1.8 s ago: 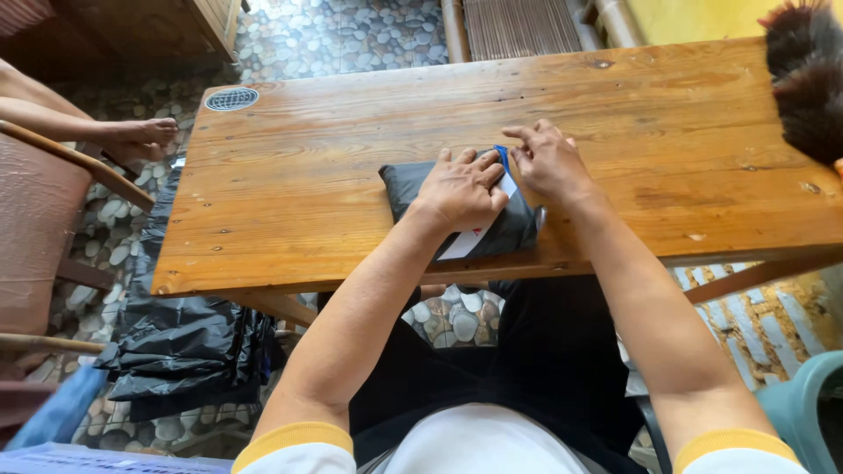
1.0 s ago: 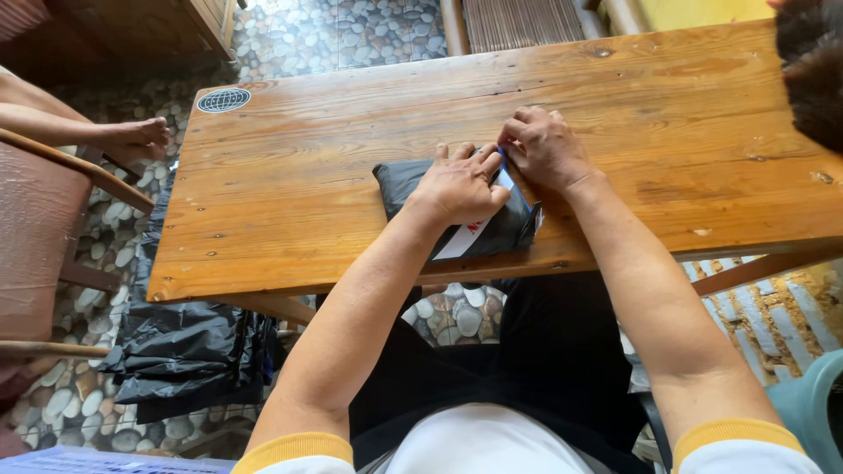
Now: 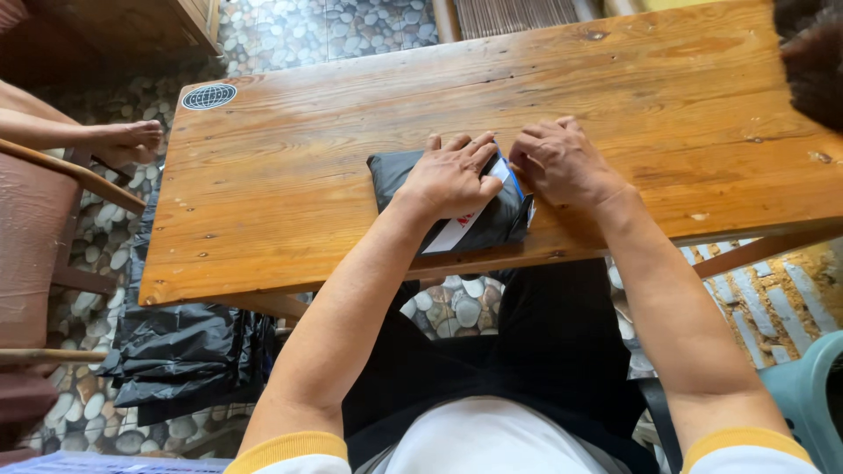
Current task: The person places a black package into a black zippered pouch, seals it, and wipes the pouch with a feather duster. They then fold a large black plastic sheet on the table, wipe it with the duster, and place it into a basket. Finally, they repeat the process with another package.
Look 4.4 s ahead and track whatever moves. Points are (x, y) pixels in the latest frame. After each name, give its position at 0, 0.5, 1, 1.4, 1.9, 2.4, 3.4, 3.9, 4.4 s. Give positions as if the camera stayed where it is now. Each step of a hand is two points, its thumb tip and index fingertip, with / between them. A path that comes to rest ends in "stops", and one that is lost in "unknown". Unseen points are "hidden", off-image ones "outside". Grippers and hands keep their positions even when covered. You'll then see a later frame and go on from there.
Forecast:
black zippered pouch with white stripe: (450, 200) (449, 201) (448, 203) (450, 204) (451, 202) (466, 143) (492, 158) (491, 162) (492, 166)
left hand: (488, 180)/(495, 152) (488, 179)/(497, 147) (492, 182)/(500, 145) (493, 183)/(502, 145) (492, 181)/(499, 138) (485, 138)/(448, 59) (497, 153)/(490, 127) (504, 156)/(485, 136) (506, 151)/(484, 141)
right hand: (514, 163)/(522, 165) (541, 191)/(539, 186) (530, 197)/(520, 219) (515, 214)/(513, 211) (504, 215)/(516, 202) (518, 157)/(534, 133) (538, 167)/(562, 100) (549, 162)/(546, 128) (546, 153)/(552, 142)

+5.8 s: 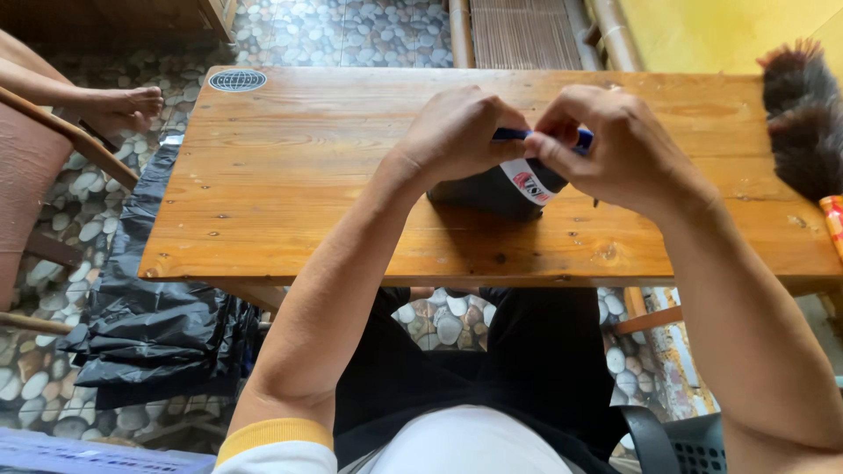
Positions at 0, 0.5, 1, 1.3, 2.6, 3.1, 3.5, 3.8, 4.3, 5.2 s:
black zippered pouch with white stripe: (507, 176) (504, 166) (515, 141) (503, 165) (503, 170) (495, 167) (502, 167) (504, 169) (509, 139) (518, 154)
feather duster with orange handle: (805, 137) (805, 137) (805, 137) (805, 137) hidden (636, 98) (623, 122) (612, 120) (621, 70) (513, 173)
left hand: (533, 151)/(522, 139) (519, 141)/(511, 129) (490, 90)/(468, 46) (474, 147)/(440, 118) (475, 152)/(432, 125) (454, 141)/(406, 104) (450, 141)/(413, 116) (452, 141)/(418, 119) (472, 133)/(440, 85) (452, 204)/(445, 170)
right hand: (543, 141)/(543, 131) (607, 125)/(588, 115) (562, 144)/(562, 110) (555, 158)/(564, 168) unknown

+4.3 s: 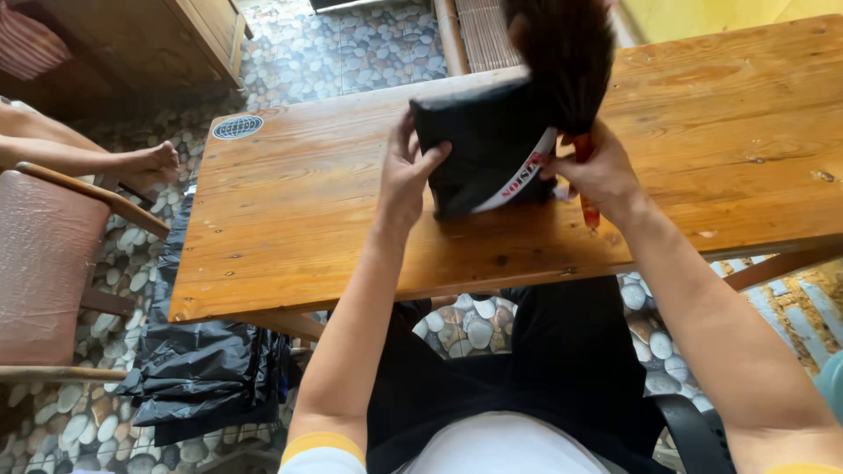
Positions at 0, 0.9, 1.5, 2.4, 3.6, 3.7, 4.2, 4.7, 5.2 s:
black zippered pouch with white stripe: (487, 145) (502, 157) (495, 170) (486, 154) (492, 170) (492, 174) (633, 181) outside outside
feather duster with orange handle: (569, 66) (489, 178) (723, 92) (725, 117) stops
left hand: (452, 145)/(415, 105) (447, 214)/(434, 183) (450, 211)/(445, 169) (442, 148)/(433, 139) (417, 142)/(414, 147) (422, 147)/(416, 153) (515, 152)/(505, 155) outside outside
right hand: (538, 163)/(563, 137) (577, 245)/(554, 200) (737, 154)/(752, 135) (521, 160)/(530, 158) (515, 181)/(524, 159) (522, 178)/(530, 162) (665, 178)/(666, 165) outside outside

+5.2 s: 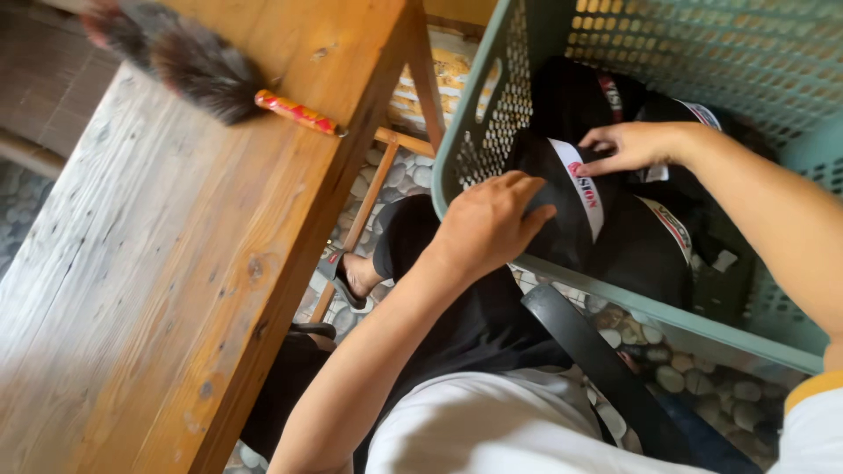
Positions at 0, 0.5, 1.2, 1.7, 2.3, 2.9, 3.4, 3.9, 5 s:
black zippered pouch with white stripe: (569, 198) (505, 221) hidden hidden hidden hidden hidden hidden hidden
left hand: (550, 209)/(537, 186) (425, 255)/(420, 227) outside outside outside outside outside outside outside
right hand: (579, 166)/(580, 147) (546, 107)/(551, 76) (128, 455)/(91, 427) outside outside outside outside outside (122, 354)/(122, 348)

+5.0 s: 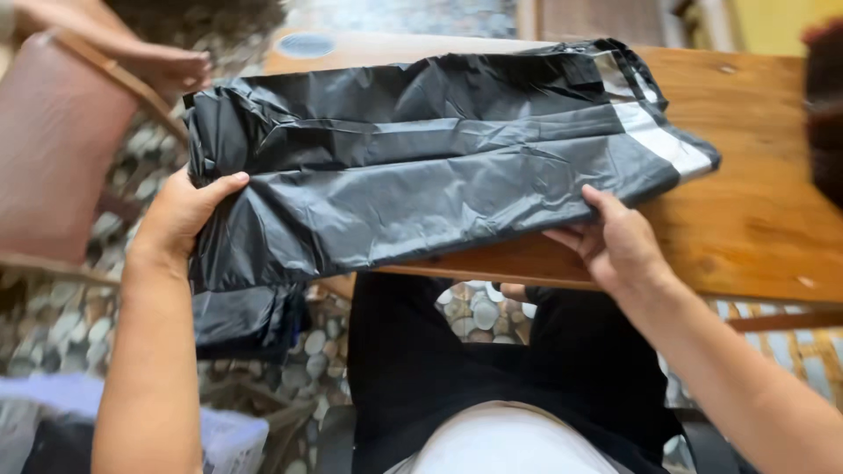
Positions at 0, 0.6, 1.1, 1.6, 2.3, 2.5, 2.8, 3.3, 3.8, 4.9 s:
feather duster with orange handle: (826, 125) outside (617, 130) (739, 141) (534, 144) (728, 122) outside outside outside outside
folded black plastic sheet with silver stripe: (441, 165) (599, 137) (625, 127) (604, 128) (611, 126) (602, 129) (600, 125) (594, 133) (589, 134) (606, 44)
left hand: (244, 176)/(239, 164) (394, 94)/(368, 74) (439, 107)/(424, 80) (418, 107)/(413, 83) (415, 103)/(391, 81) (420, 114)/(394, 84) (419, 111)/(393, 79) (410, 70)/(364, 75) (424, 62)/(391, 51) outside
right hand: (584, 191)/(577, 183) outside (584, 239)/(605, 196) (737, 249)/(751, 237) (587, 253)/(591, 202) (745, 219)/(770, 186) outside outside (754, 100)/(775, 109) unknown

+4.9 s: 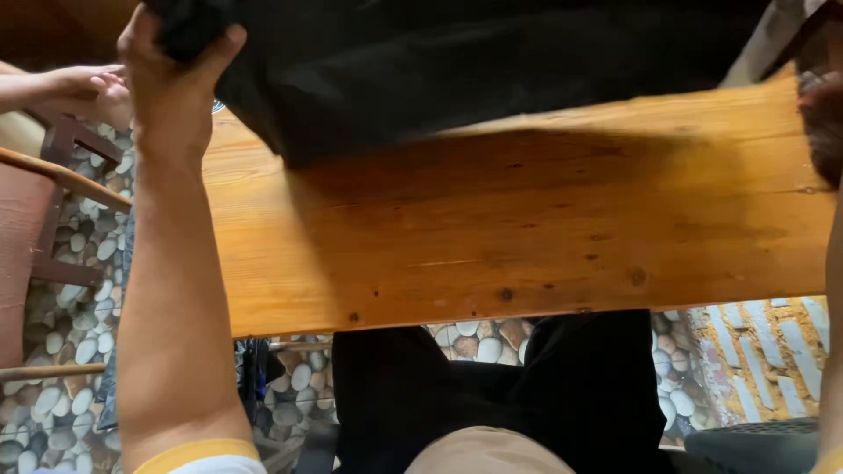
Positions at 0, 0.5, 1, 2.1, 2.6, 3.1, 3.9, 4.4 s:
feather duster with orange handle: (825, 116) (836, 102) outside (569, 159) (740, 123) outside hidden hidden
folded black plastic sheet with silver stripe: (487, 59) (523, 147) (542, 137) (522, 139) (523, 142) (526, 135) (535, 135) (527, 137)
left hand: (241, 30)/(203, 14) (317, 189)/(324, 189) (314, 186)/(317, 157) (329, 197)/(318, 160) (338, 202)/(326, 162) (310, 156)/(273, 133) (323, 110)/(317, 118) (320, 113)/(320, 113)

